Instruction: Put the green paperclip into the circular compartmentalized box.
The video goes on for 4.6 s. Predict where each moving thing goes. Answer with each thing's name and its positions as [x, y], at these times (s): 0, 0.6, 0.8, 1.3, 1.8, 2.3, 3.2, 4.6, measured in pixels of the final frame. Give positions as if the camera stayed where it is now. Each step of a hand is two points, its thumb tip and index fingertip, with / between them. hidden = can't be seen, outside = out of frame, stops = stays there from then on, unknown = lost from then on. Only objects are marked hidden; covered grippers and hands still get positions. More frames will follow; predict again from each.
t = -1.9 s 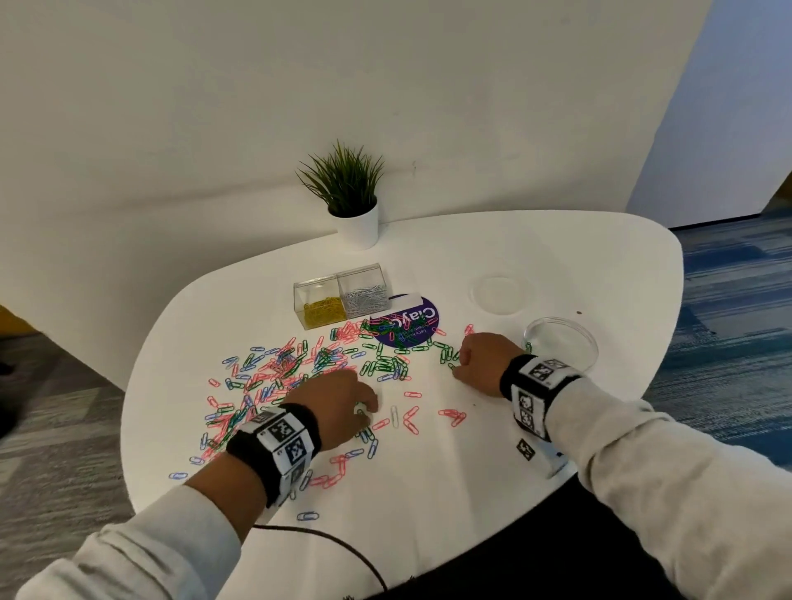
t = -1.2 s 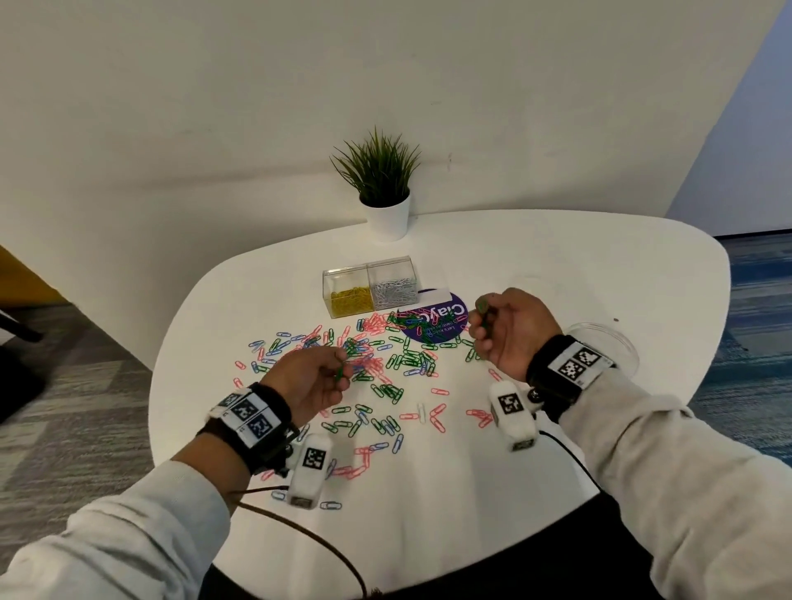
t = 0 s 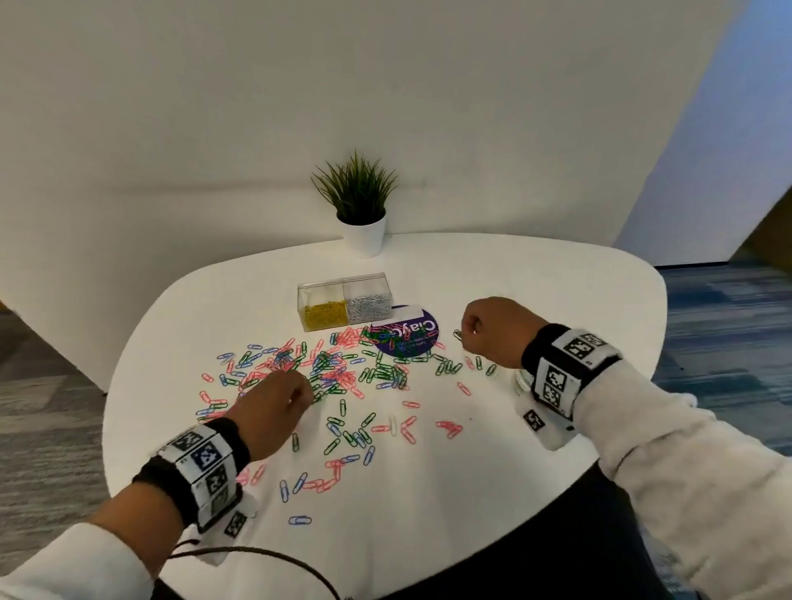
clear round compartment box: [556, 375] [556, 375] [556, 375] [493, 415] [464, 440] stops
small bunch of green paperclips: [459, 334] [531, 367] [531, 367] [490, 408] hidden hidden hidden hidden
left hand: [304, 393]/[305, 407] [354, 387]/[360, 400] [361, 377]/[375, 383] [465, 382]/[472, 390] [467, 419]/[483, 408] [446, 372]/[462, 372] [421, 332]/[421, 338] [450, 396]/[458, 394]
right hand: [473, 336]/[479, 341] [543, 344]/[528, 346] [555, 336]/[537, 338] [492, 457]/[490, 382] [504, 384]/[494, 367] [492, 363]/[495, 365] [483, 372]/[493, 369] [465, 361]/[465, 360]

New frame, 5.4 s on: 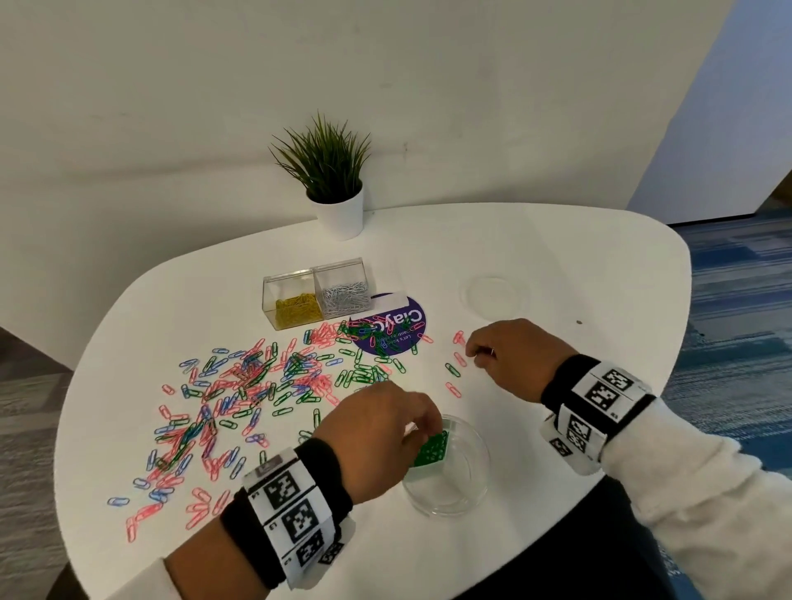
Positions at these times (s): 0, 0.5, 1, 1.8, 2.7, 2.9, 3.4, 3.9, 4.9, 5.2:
small bunch of green paperclips: hidden hidden hidden [435, 286] [428, 369] [426, 392] hidden hidden hidden hidden
small bunch of green paperclips: hidden hidden hidden hidden [374, 340] [393, 362] [401, 412] [430, 457] hidden hidden
left hand: [425, 430]/[441, 424] [392, 360]/[407, 346] [386, 343]/[386, 353] [406, 341]/[397, 324] [373, 329]/[367, 335] [382, 361]/[376, 376] [385, 403]/[380, 424] [425, 439]/[433, 437] [342, 375]/[348, 375] [341, 364]/[346, 365]
right hand: [477, 353]/[466, 354] [446, 373]/[445, 366] [431, 315]/[428, 322] [433, 280]/[431, 279] [427, 343]/[429, 342] [435, 391]/[432, 393] [452, 410]/[427, 417] [443, 456]/[431, 434] [386, 371]/[386, 368] [392, 356]/[389, 354]

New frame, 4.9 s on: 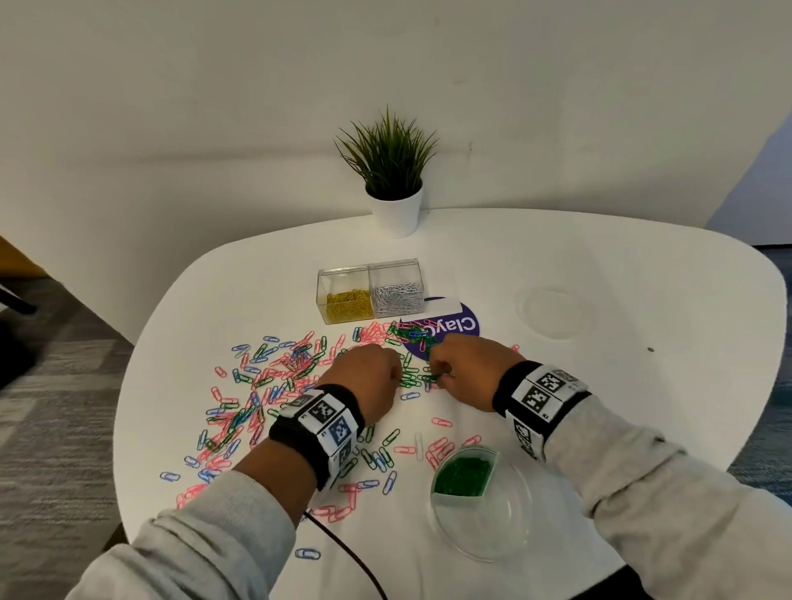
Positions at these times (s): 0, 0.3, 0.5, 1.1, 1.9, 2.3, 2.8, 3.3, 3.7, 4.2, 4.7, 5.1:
left hand: [391, 377]/[397, 377] [392, 367]/[396, 367] [393, 369]/[406, 359] [455, 466]/[471, 467] [418, 369]/[401, 364] [390, 373]/[405, 374] [386, 362]/[409, 348] [412, 376]/[414, 360] [394, 368]/[394, 372] [381, 363]/[397, 349] [396, 363]/[398, 366] [371, 339]/[372, 349]
right hand: [437, 379]/[436, 375] [445, 364]/[442, 361] [459, 357]/[450, 355] [488, 442]/[483, 427] [424, 334]/[441, 335] [442, 340]/[435, 340] [434, 344]/[434, 338] [431, 348]/[437, 348] [425, 360]/[432, 360] [425, 360]/[431, 358] [452, 318]/[451, 317] [428, 368]/[433, 364]

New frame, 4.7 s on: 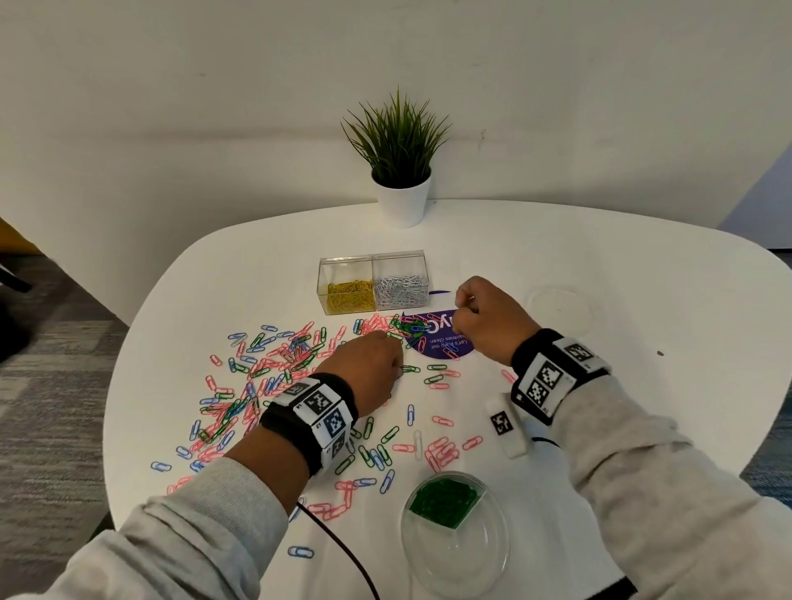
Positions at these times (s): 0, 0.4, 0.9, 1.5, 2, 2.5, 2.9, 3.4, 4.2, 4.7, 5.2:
left hand: [398, 358]/[399, 361] [373, 332]/[373, 344] [371, 327]/[360, 333] [419, 365]/[411, 369] [459, 499]/[457, 503] [412, 483]/[430, 479] [343, 435]/[356, 417] [326, 433]/[321, 438] [334, 457]/[330, 461] [325, 469]/[322, 469] [327, 454]/[330, 452]
right hand: [458, 314]/[457, 313] [431, 365]/[436, 361] [461, 319]/[466, 327] [449, 490]/[413, 480] [475, 504]/[468, 488] [456, 427]/[458, 433] [439, 358]/[442, 362] [408, 369]/[394, 368] [388, 429]/[392, 414] [395, 436]/[405, 425] [424, 520]/[417, 513]

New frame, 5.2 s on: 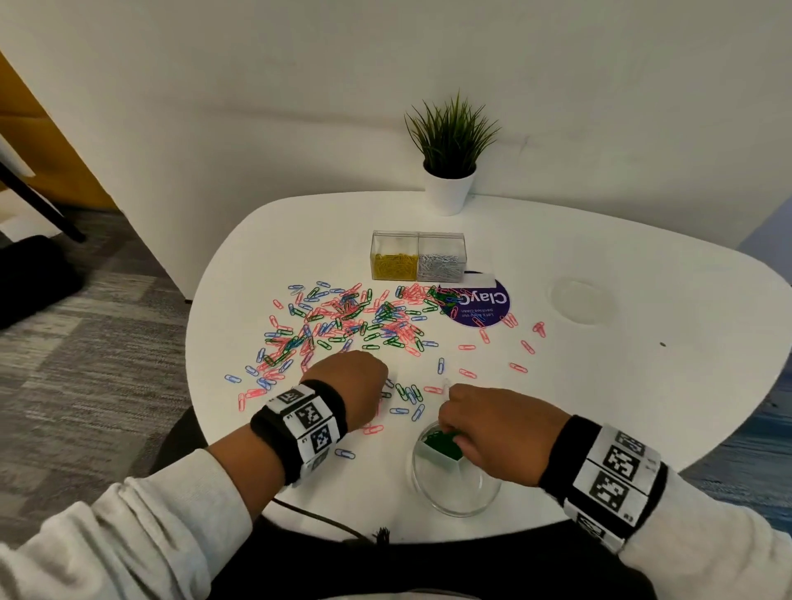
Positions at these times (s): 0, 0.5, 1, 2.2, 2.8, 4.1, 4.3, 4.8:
left hand: [371, 385]/[372, 385] [377, 395]/[365, 397] [438, 452]/[435, 451] [402, 388]/[400, 392] [376, 393]/[379, 397] [298, 332]/[299, 333] [270, 339]/[288, 343] [289, 342]/[290, 348]
right hand: [453, 433]/[445, 431] [455, 426]/[444, 420] [450, 400]/[438, 401] [424, 448]/[425, 443] [414, 336]/[421, 337] [429, 340]/[438, 341] [430, 330]/[435, 327] [428, 331]/[433, 330]

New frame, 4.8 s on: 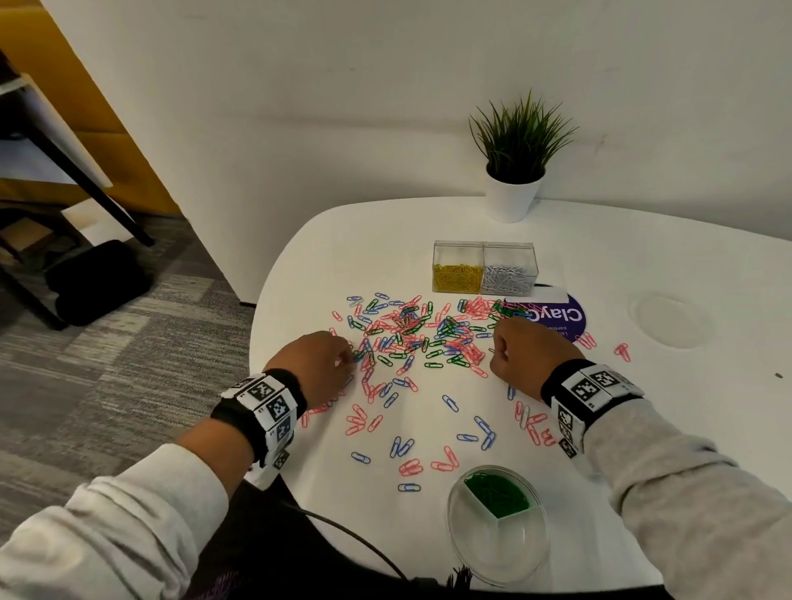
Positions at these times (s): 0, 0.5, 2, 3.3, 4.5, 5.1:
left hand: [351, 358]/[351, 363] [343, 356]/[343, 361] [314, 349]/[308, 357] [345, 357]/[331, 361] [488, 451]/[517, 462] [352, 357]/[355, 358]
right hand: [496, 351]/[502, 349] [498, 355]/[505, 360] [389, 346]/[396, 349] [491, 437]/[492, 447] [501, 438]/[492, 424] [483, 424]/[488, 423]

